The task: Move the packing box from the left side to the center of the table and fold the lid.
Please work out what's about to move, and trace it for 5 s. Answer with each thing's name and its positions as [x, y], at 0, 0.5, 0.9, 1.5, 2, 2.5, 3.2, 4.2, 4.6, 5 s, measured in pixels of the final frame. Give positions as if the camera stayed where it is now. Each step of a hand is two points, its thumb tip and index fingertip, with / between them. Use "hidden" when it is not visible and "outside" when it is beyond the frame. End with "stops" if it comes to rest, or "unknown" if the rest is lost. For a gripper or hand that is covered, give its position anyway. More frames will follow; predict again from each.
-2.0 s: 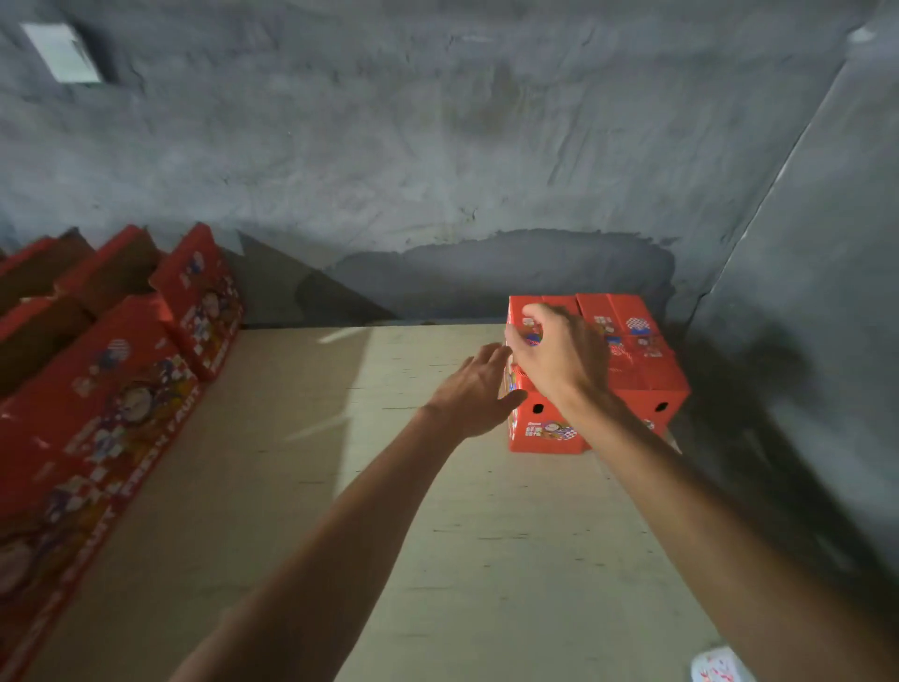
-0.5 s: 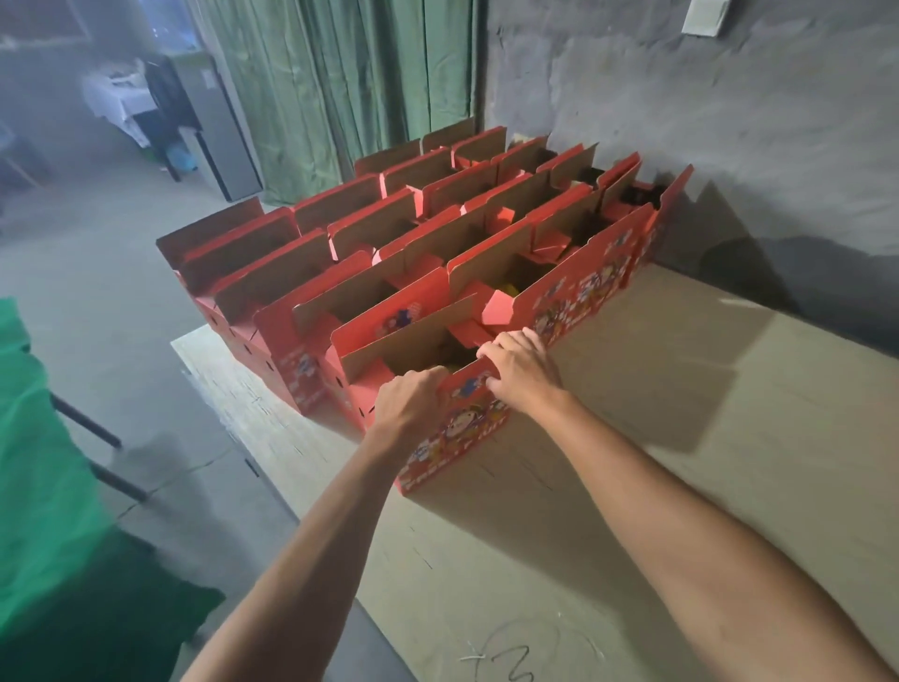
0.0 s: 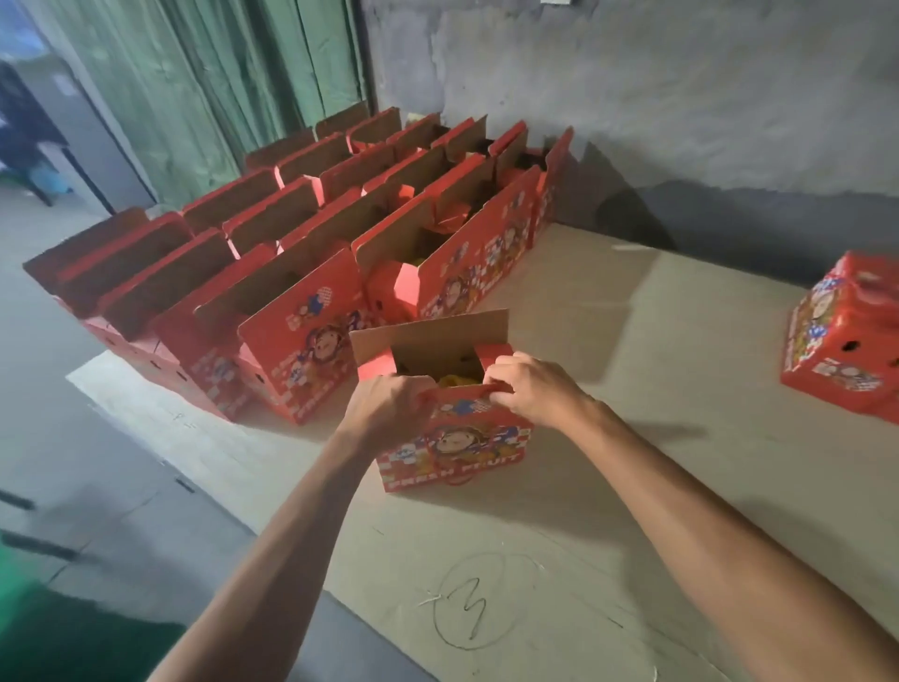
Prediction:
red fruit gift box: [445, 418] [639, 466] [701, 512] [683, 504] [682, 500] [688, 500] [680, 497] stops
left hand: [431, 389]/[430, 394] [623, 434]/[623, 428] [703, 486]/[685, 471] [648, 455]/[627, 466] [620, 461]/[604, 456] [626, 410]/[603, 394] [638, 438]/[638, 414] [628, 439]/[623, 407] [630, 440]/[627, 410] [611, 461]/[620, 422]
right hand: [486, 391]/[489, 391] [675, 465]/[686, 463] [745, 515]/[758, 528] [778, 515]/[772, 532] [786, 516]/[844, 481] [769, 502]/[791, 501] [762, 508]/[791, 483] [775, 509]/[800, 499] [776, 505]/[766, 517] [779, 506]/[764, 523]

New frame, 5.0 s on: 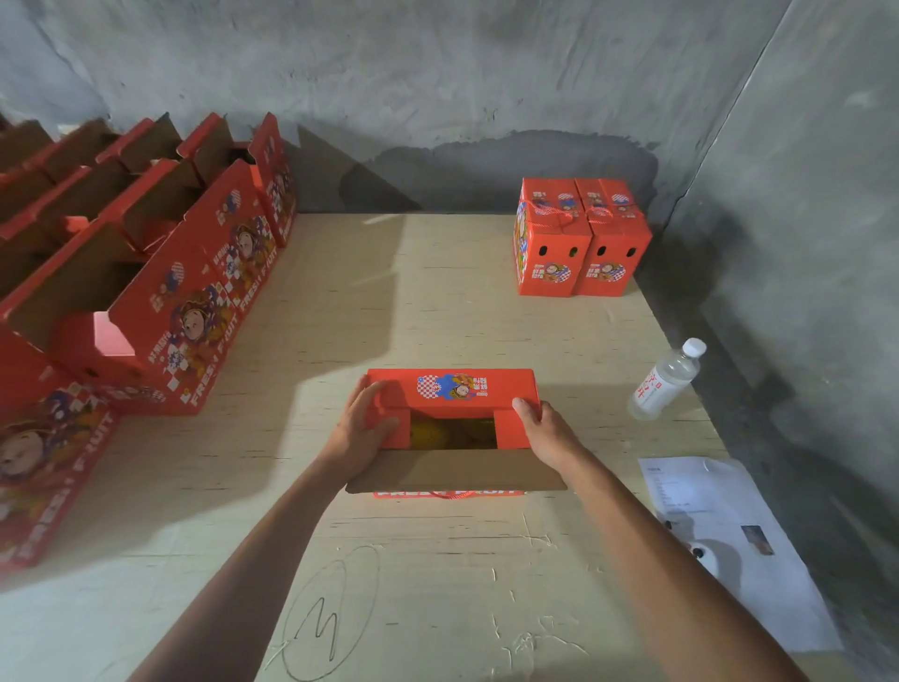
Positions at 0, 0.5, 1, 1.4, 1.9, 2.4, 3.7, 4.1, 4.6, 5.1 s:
red fruit gift box: [452, 432] [452, 432] [452, 430] [454, 432] [450, 432] [454, 429] [450, 425] [452, 428] [445, 421] [433, 427]
left hand: [389, 424]/[386, 385] [382, 398]/[389, 380] [388, 392]/[386, 378] [387, 420]/[395, 395] [393, 465]/[384, 426] [408, 401]/[393, 372] [438, 391]/[433, 393] [426, 397]/[362, 388] [414, 382]/[380, 388] [445, 447]/[404, 440]
right hand: [517, 396]/[520, 412] [519, 397]/[518, 410] [519, 396]/[519, 413] [524, 406]/[523, 409] [526, 462]/[533, 426] [519, 405]/[533, 383] [490, 396]/[497, 397] [493, 397]/[537, 373] [490, 397]/[533, 374] [482, 401]/[516, 413]

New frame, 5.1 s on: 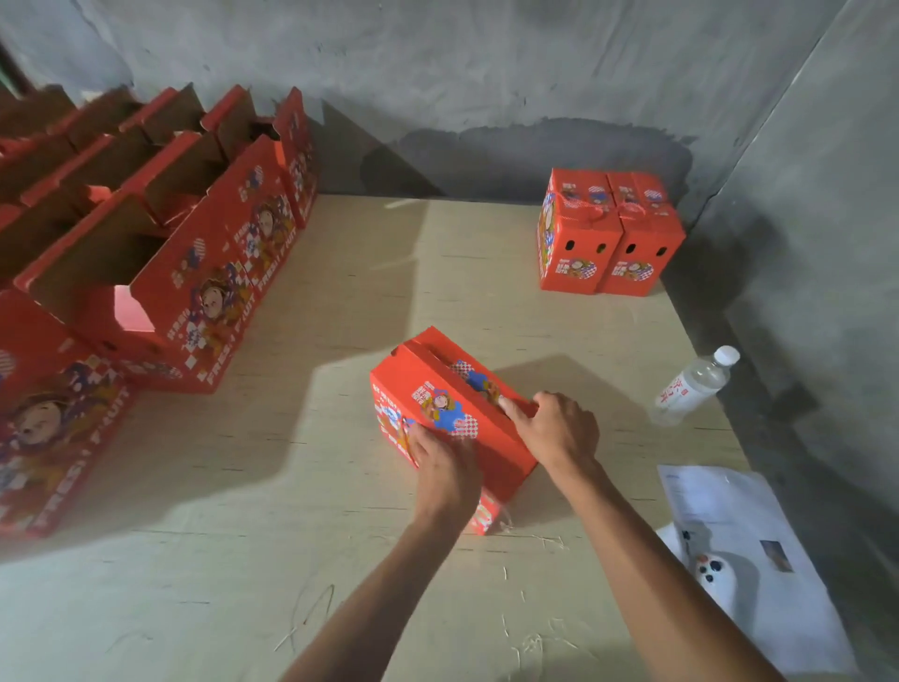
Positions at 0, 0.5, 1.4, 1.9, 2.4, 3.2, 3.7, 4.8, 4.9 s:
red fruit gift box: [452, 422] [423, 438] [416, 434] [425, 433] [438, 429] [445, 435] stops
left hand: [465, 444]/[423, 434] [397, 391]/[396, 398] [370, 456]/[391, 429] [376, 430]/[386, 419] [387, 418]/[396, 400] [382, 445]/[388, 429] [373, 443]/[393, 429] [377, 433]/[361, 398] [387, 428]/[375, 407]
right hand: [504, 399]/[537, 413] [430, 447]/[462, 477] [416, 403]/[423, 410] [455, 381]/[465, 410] [435, 408]/[452, 441] [506, 431]/[506, 398] [510, 434]/[508, 394] [535, 417]/[535, 434] [517, 426]/[534, 395]

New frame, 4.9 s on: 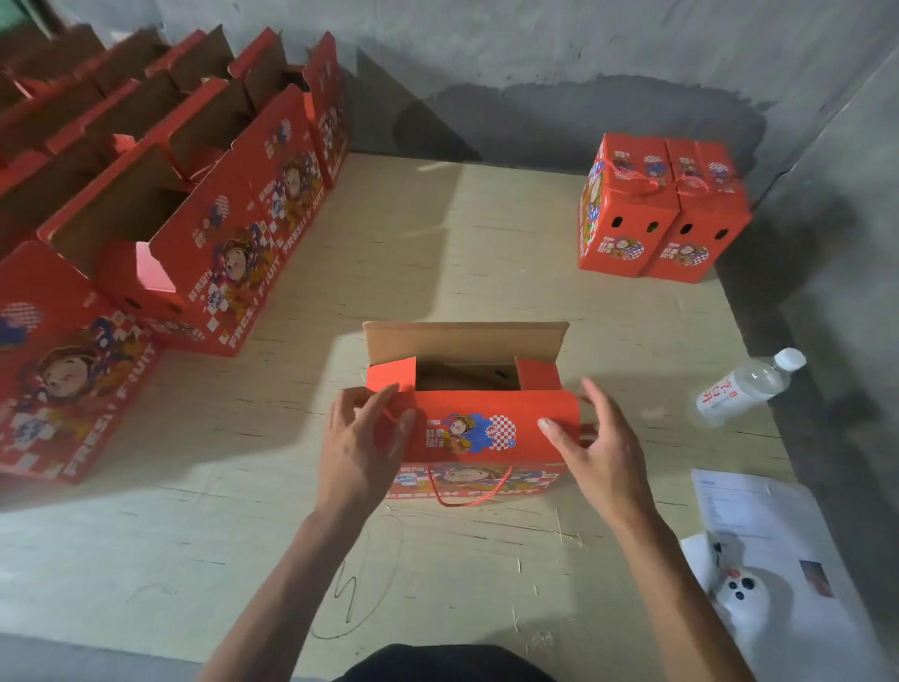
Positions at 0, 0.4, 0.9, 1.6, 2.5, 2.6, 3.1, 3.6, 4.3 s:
left hand: [407, 414]/[395, 390] [410, 414]/[405, 414] [402, 395]/[390, 401] [399, 398]/[396, 406] [429, 366]/[367, 345] [421, 359]/[367, 344] [406, 372]/[370, 347] [421, 369]/[363, 319] [411, 407]/[394, 373]
right hand: [547, 422]/[568, 389] [536, 399]/[545, 407] [543, 397]/[566, 385] [543, 396]/[554, 397] [530, 398]/[571, 368] [524, 398]/[581, 362] [511, 371]/[584, 356] [563, 356]/[559, 363] [529, 416]/[545, 390]

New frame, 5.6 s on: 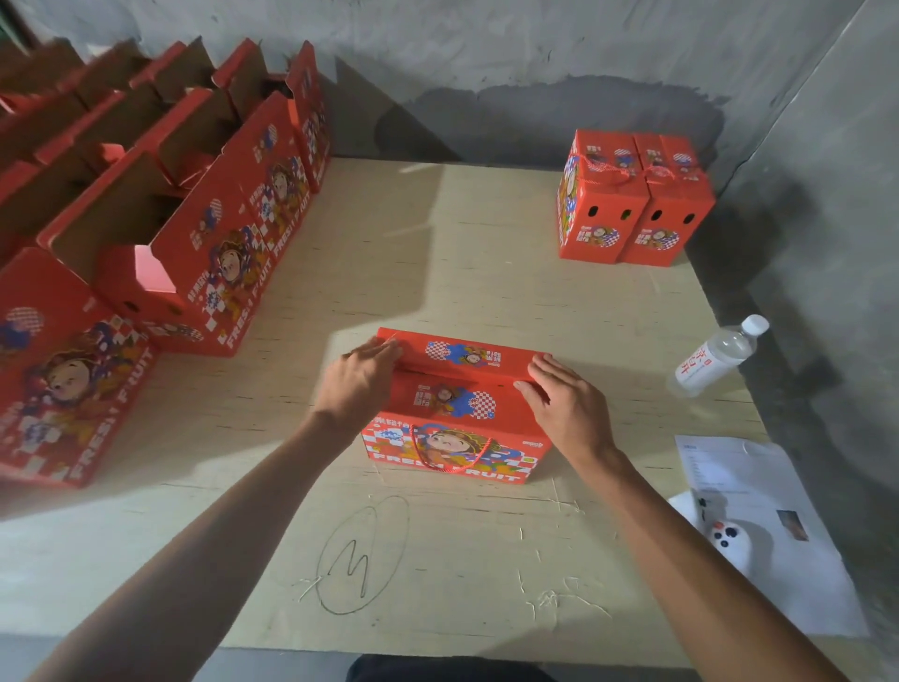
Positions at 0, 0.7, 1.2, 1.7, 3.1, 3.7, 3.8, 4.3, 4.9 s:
red fruit gift box: [457, 404] [457, 406] [458, 403] [457, 402] [416, 396] [412, 390] [413, 390] [416, 398] [415, 399]
left hand: [385, 371]/[396, 362] [422, 379]/[416, 364] [408, 364]/[369, 384] [404, 357]/[380, 373] [427, 386]/[378, 387] [422, 384]/[377, 375] [423, 385]/[378, 376] [414, 376]/[370, 399] [372, 386]/[365, 417]
right hand: [525, 386]/[537, 371] [517, 401]/[529, 388] [545, 380]/[546, 413] [546, 387]/[554, 424] [410, 321]/[427, 298] [410, 265]/[409, 281] [419, 240]/[413, 257] [493, 318]/[500, 351] [464, 391]/[459, 386]

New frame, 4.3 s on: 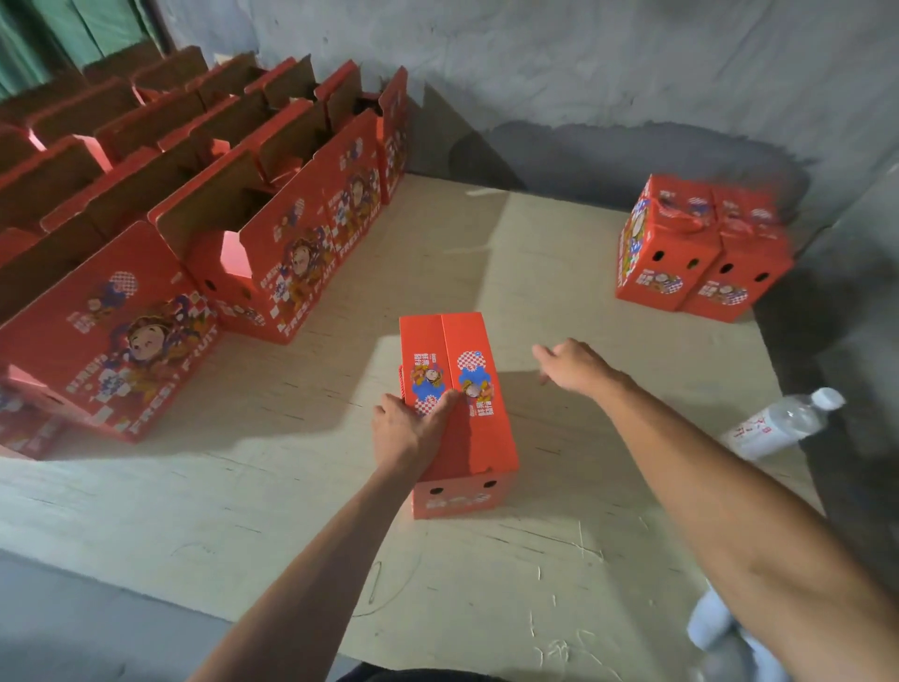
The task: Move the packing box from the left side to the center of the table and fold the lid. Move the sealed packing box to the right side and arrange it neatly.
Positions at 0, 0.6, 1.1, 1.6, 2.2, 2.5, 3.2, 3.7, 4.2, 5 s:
red fruit gift box: [455, 413] [456, 412] [457, 418] [458, 418] [453, 384] [488, 334] [562, 292] [603, 242] stops
left hand: [457, 392]/[411, 407] [416, 395]/[404, 424] [402, 324]/[421, 319] [409, 316]/[415, 322] [458, 330]/[428, 307] [489, 295]/[461, 273] [583, 254]/[560, 229] [609, 221]/[602, 192] [593, 207]/[574, 184] [263, 241]/[248, 224]
right hand: [543, 347]/[545, 381] [502, 415]/[498, 410] [418, 336]/[420, 316] [453, 368]/[451, 388] [462, 255]/[464, 249] [502, 226]/[496, 224] [587, 163]/[597, 157] [638, 137]/[636, 134] [601, 148]/[605, 154] [289, 208]/[301, 197]

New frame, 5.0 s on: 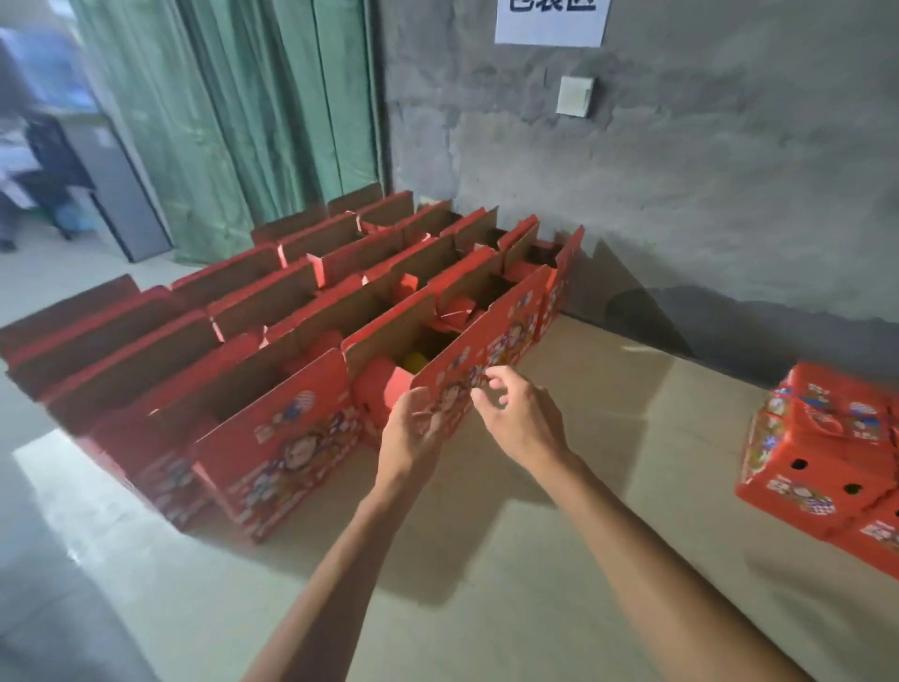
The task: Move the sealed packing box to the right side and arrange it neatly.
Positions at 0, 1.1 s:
left hand: [440, 412]/[430, 391] [429, 393]/[437, 388]
right hand: [474, 389]/[485, 374] [456, 385]/[469, 379]

